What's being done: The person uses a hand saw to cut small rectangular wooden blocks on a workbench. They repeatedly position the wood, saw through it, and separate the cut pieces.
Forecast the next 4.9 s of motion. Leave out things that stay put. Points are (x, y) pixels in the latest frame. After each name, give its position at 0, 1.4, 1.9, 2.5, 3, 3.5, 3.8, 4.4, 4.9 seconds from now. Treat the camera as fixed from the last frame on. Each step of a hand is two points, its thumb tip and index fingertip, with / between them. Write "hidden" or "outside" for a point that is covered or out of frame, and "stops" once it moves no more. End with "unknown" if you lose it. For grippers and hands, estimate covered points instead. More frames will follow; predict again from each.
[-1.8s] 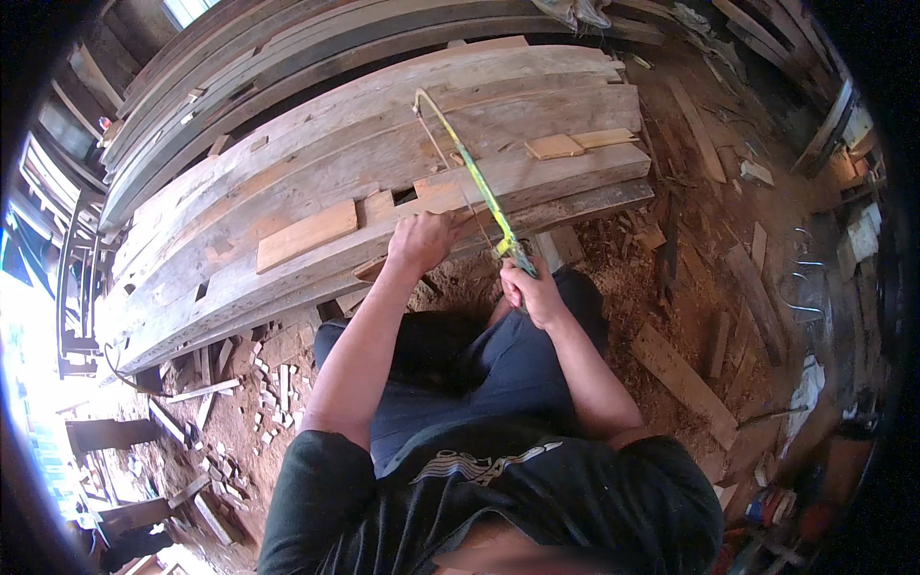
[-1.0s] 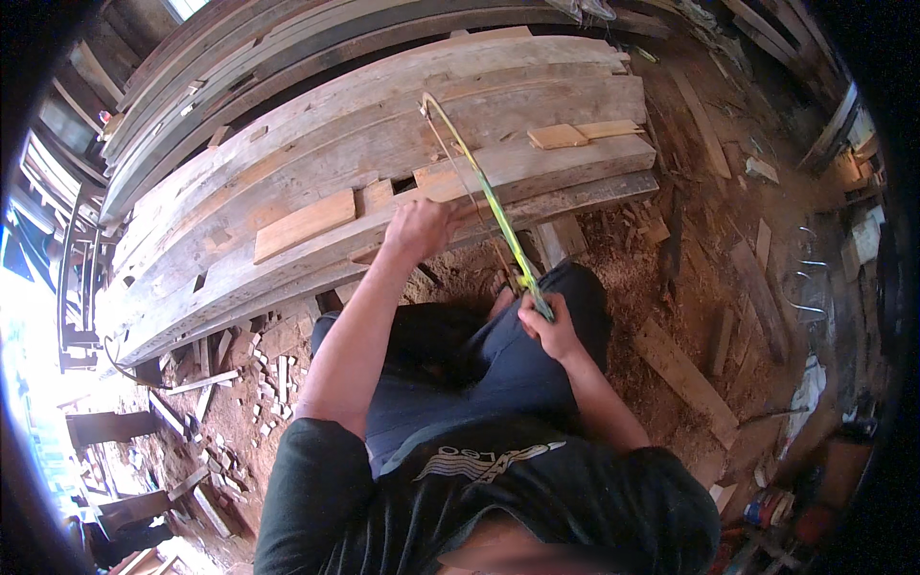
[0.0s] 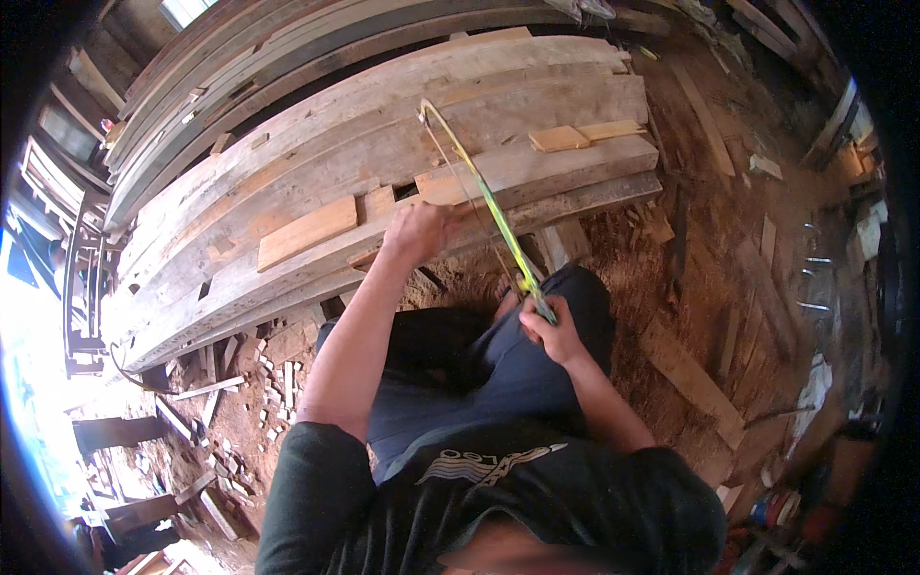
yellow-green hacksaw: (487, 204) (485, 207) (486, 198) (475, 173) (493, 219) (482, 189) (477, 178) (497, 222) (487, 191)
right hand: (511, 303)/(524, 314) (511, 303)/(520, 315) (510, 297)/(521, 309) (490, 272)/(501, 285) (515, 321)/(523, 332) (498, 288)/(510, 303) (494, 278)/(506, 292) (514, 334)/(522, 338) (523, 288)/(533, 299)

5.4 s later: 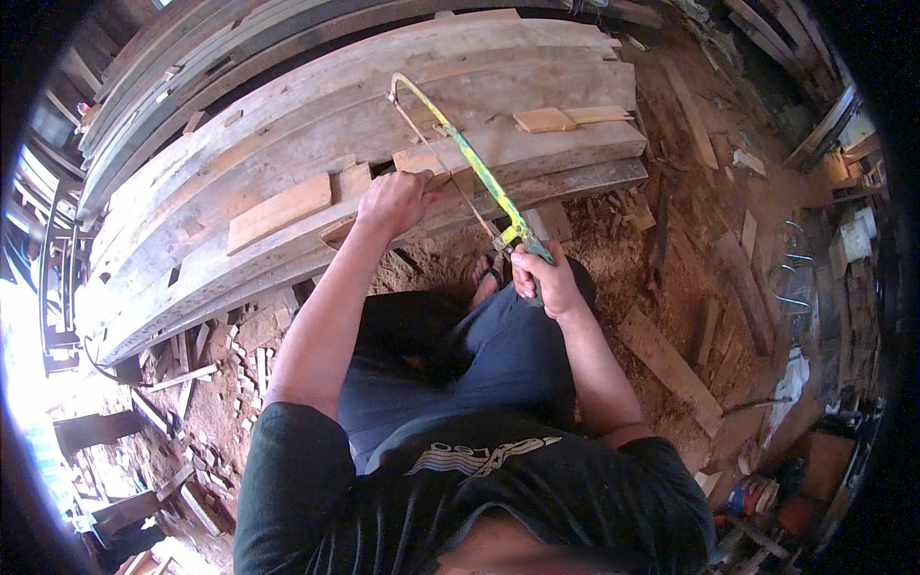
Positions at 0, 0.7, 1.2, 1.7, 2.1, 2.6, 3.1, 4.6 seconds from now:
left hand: (436, 196)/(421, 188) (436, 196)/(423, 179) (437, 197)/(423, 181) (390, 224)/(378, 193) (316, 348)/(301, 328) (376, 395)/(446, 351) outside (76, 334)/(68, 323)
right hand: (511, 261)/(520, 272) (483, 280)/(491, 294) (487, 279)/(494, 295) (494, 277)/(501, 296) (488, 281)/(495, 299) (483, 286)/(489, 300) (485, 291)/(492, 306) (488, 304)/(494, 312)

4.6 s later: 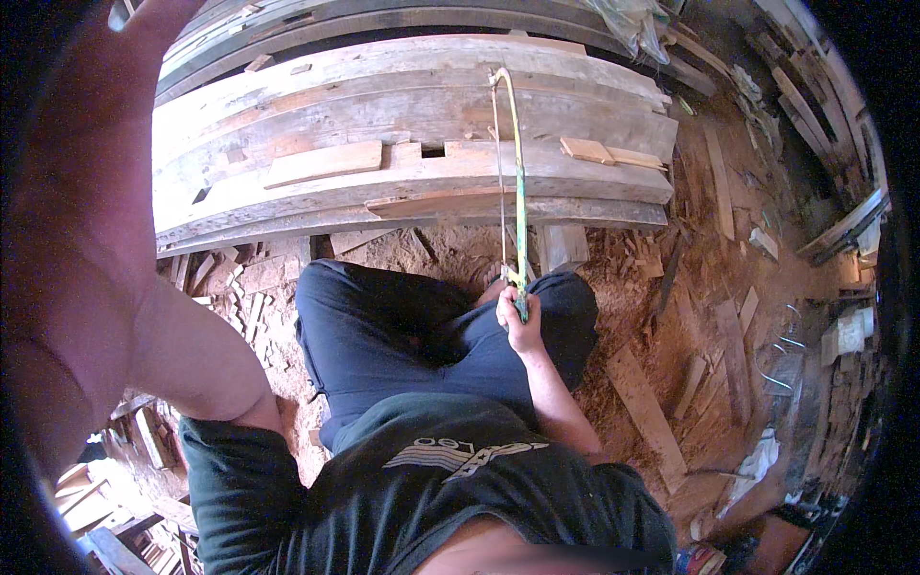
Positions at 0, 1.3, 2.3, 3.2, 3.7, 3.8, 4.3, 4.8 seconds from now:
yellow-green hacksaw: (516, 187) (507, 192) (514, 184) (515, 183) (512, 167) (513, 164) (513, 160) (523, 211)
left hand: (102, 198)/(95, 187) (456, 518)/(525, 499) (476, 477)/(542, 434) (465, 201)/(457, 183) (462, 197)/(458, 182) (464, 197)/(459, 181) (479, 195)/(469, 184) (481, 193)/(470, 181)
right hand: (498, 299)/(502, 308) (486, 298)/(491, 304) (493, 293)/(500, 310) (506, 287)/(512, 303) (510, 247)/(516, 258) (508, 246)/(514, 259) (503, 251)/(512, 263) (512, 329)/(526, 343)

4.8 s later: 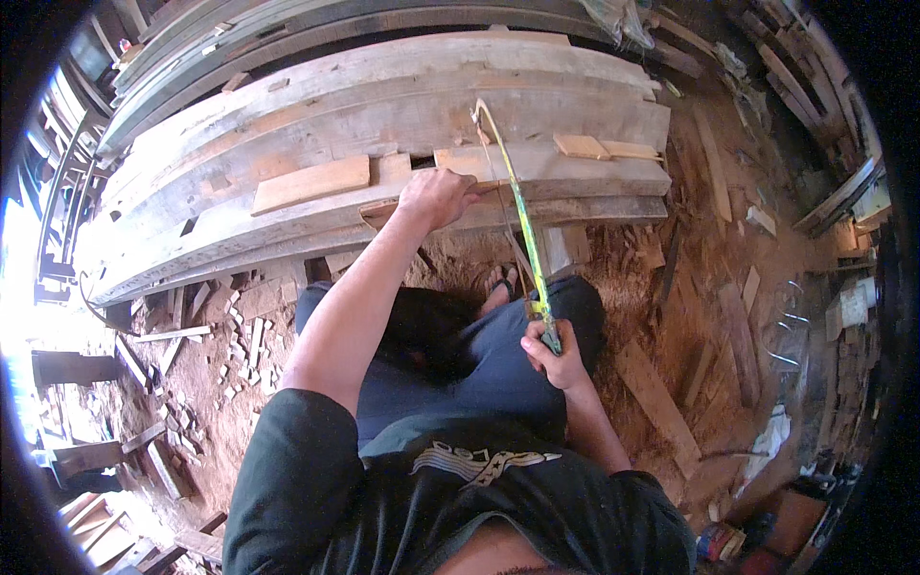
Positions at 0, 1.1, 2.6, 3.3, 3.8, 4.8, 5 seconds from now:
yellow-green hacksaw: (522, 218) (506, 227) (518, 212) (521, 202) (584, 166) (548, 184) (543, 168)
thin brown wooden board: (434, 203) (437, 205) (436, 206) (430, 204) (437, 232) (349, 320) (337, 309)
left hand: (476, 201)/(463, 190) (478, 201)/(462, 191) (477, 202)/(463, 187) (472, 201)/(456, 187) (464, 212)/(443, 202) (353, 283)/(378, 299) (352, 292)/(372, 290)
right hand: (520, 342)/(535, 354) (505, 340)/(511, 346) (525, 320)/(526, 332) (516, 327)/(518, 337) (543, 306)/(546, 318) (544, 270)/(548, 259) (542, 246)/(551, 228)

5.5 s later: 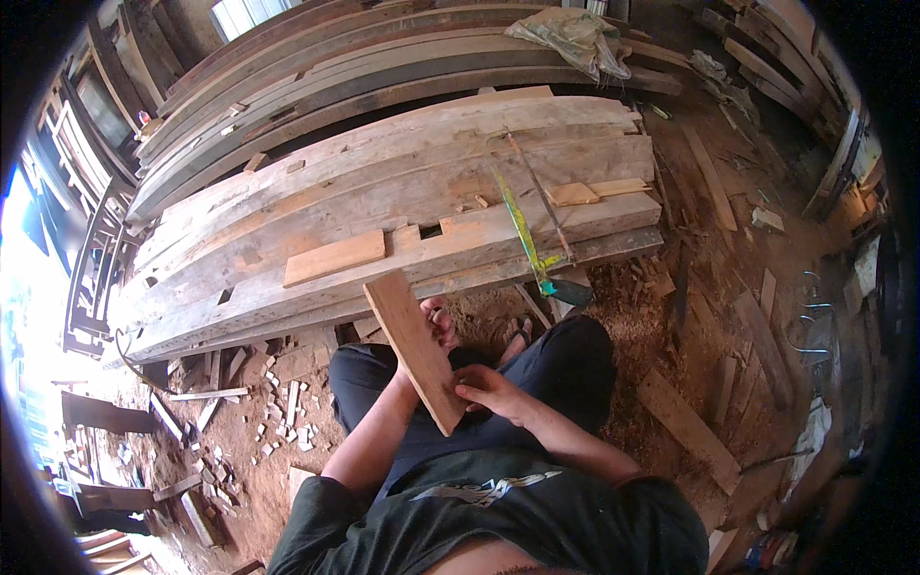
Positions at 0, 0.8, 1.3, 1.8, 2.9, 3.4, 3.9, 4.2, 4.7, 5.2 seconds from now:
thin brown wooden board: (414, 349) (436, 322) (446, 338) (434, 325) (439, 262) stops
left hand: (414, 312)/(440, 299) (440, 341)/(429, 322) (411, 357)/(447, 339) (332, 314)/(385, 306) (441, 273)/(434, 249) stops
right hand: (455, 392)/(455, 378) (447, 396)/(455, 361) (513, 305)/(530, 258) (499, 291)/(505, 275) (506, 268)/(513, 248) (542, 304)/(554, 278) (538, 299)/(550, 290) (545, 302)/(555, 294) (547, 297)/(565, 280) (612, 287)/(603, 263)

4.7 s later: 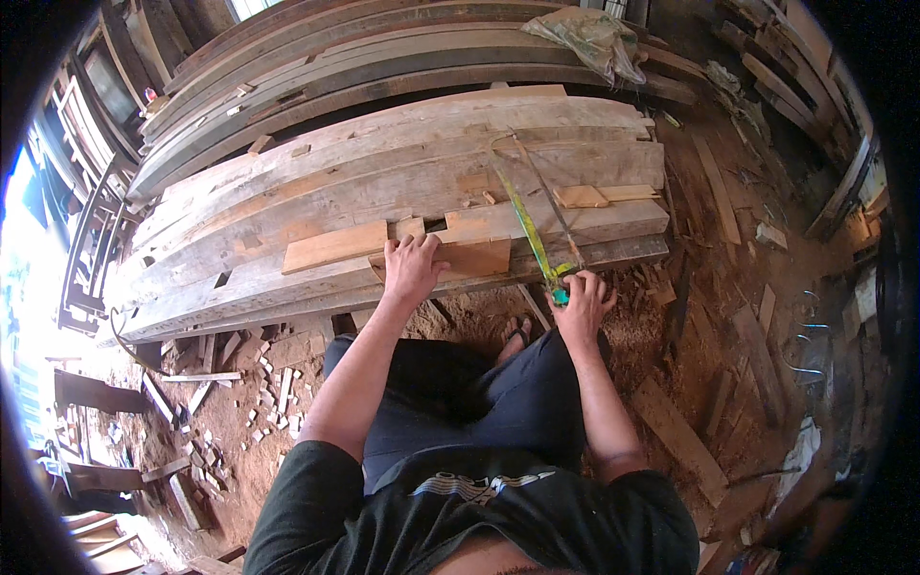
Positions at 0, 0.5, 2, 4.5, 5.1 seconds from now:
right hand: (549, 300)/(568, 284) (617, 295)/(609, 270) (572, 320)/(587, 296) (474, 315)/(468, 265) (472, 318)/(468, 268)

